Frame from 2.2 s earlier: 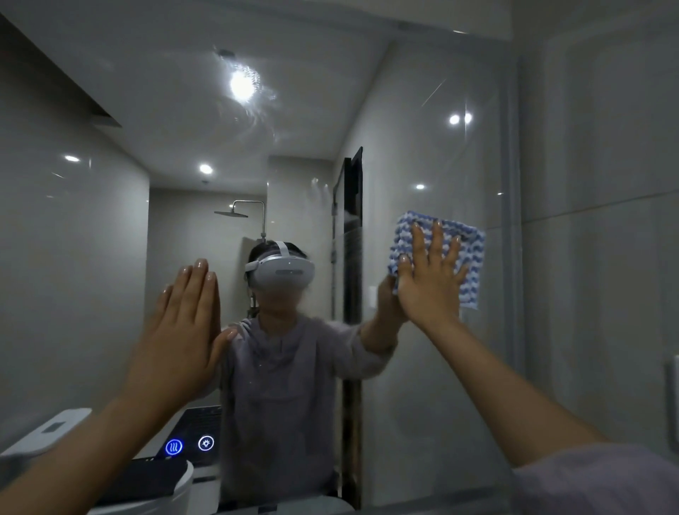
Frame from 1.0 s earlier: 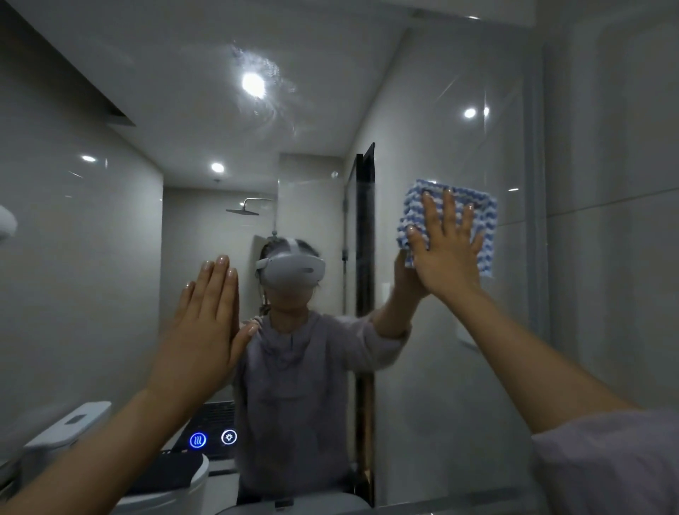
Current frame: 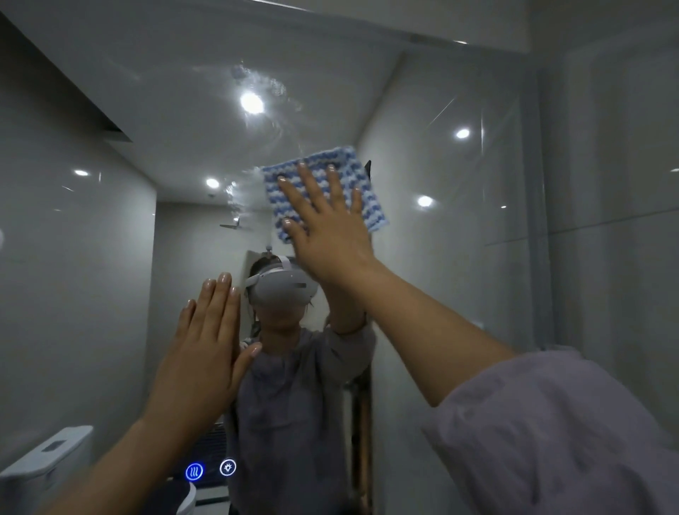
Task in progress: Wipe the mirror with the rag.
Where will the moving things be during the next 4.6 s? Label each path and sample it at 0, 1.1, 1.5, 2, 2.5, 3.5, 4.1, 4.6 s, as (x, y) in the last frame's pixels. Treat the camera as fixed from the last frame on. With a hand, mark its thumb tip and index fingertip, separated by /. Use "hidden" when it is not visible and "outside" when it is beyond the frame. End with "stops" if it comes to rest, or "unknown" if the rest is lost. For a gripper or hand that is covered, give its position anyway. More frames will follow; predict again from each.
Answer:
blue and white striped rag: (321, 195) (245, 184) (337, 170) (345, 178) (218, 168) (200, 92) (291, 95) (189, 167)
left hand: (258, 340)/(229, 289) (255, 340)/(233, 287) (230, 328)/(214, 275) (134, 301)/(113, 244) (135, 310)/(117, 246) stops
right hand: (288, 217)/(285, 172) (203, 213)/(196, 166) (306, 183)/(306, 145) (310, 181)/(319, 143) (179, 195)/(168, 151) (147, 96)/(150, 54) (259, 98)/(261, 66) (151, 201)/(136, 160)

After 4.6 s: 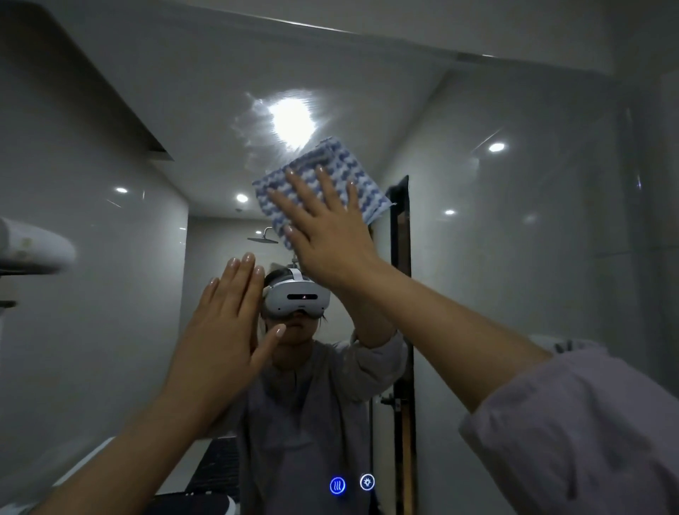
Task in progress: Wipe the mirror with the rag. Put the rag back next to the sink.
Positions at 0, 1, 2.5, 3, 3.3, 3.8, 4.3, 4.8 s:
blue and white striped rag: (323, 192) (428, 318) hidden hidden hidden hidden hidden hidden
left hand: (282, 325)/(258, 267) (281, 326)/(255, 268) outside unknown
right hand: (288, 224)/(275, 186) (395, 351)/(389, 308) outside unknown

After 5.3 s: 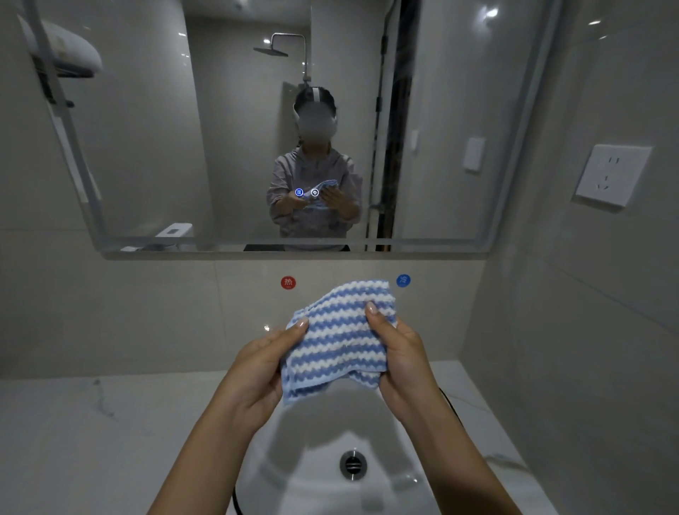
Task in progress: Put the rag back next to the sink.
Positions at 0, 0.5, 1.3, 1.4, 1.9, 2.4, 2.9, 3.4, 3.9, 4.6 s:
blue and white striped rag: (339, 340) (341, 340) (358, 368) (374, 366) (461, 356) (468, 363) (452, 377) (449, 396) (445, 389) (444, 393)
left hand: (309, 326)/(321, 329) (313, 320)/(325, 322) (333, 348)/(341, 349) (350, 347)/(357, 350) (440, 341)/(444, 346) (450, 349)/(456, 353) (436, 366)/(436, 369) (435, 388)/(427, 390) (453, 397)/(438, 399) (459, 406)/(435, 392)
right hand: (364, 308)/(349, 310) (373, 316)/(360, 318) (388, 349)/(381, 346) (403, 349)/(396, 347) (477, 344)/(473, 343) (482, 358)/(480, 354) (464, 372)/(459, 375) (456, 391)/(453, 388) (455, 398)/(458, 387) (457, 404)/(453, 390)

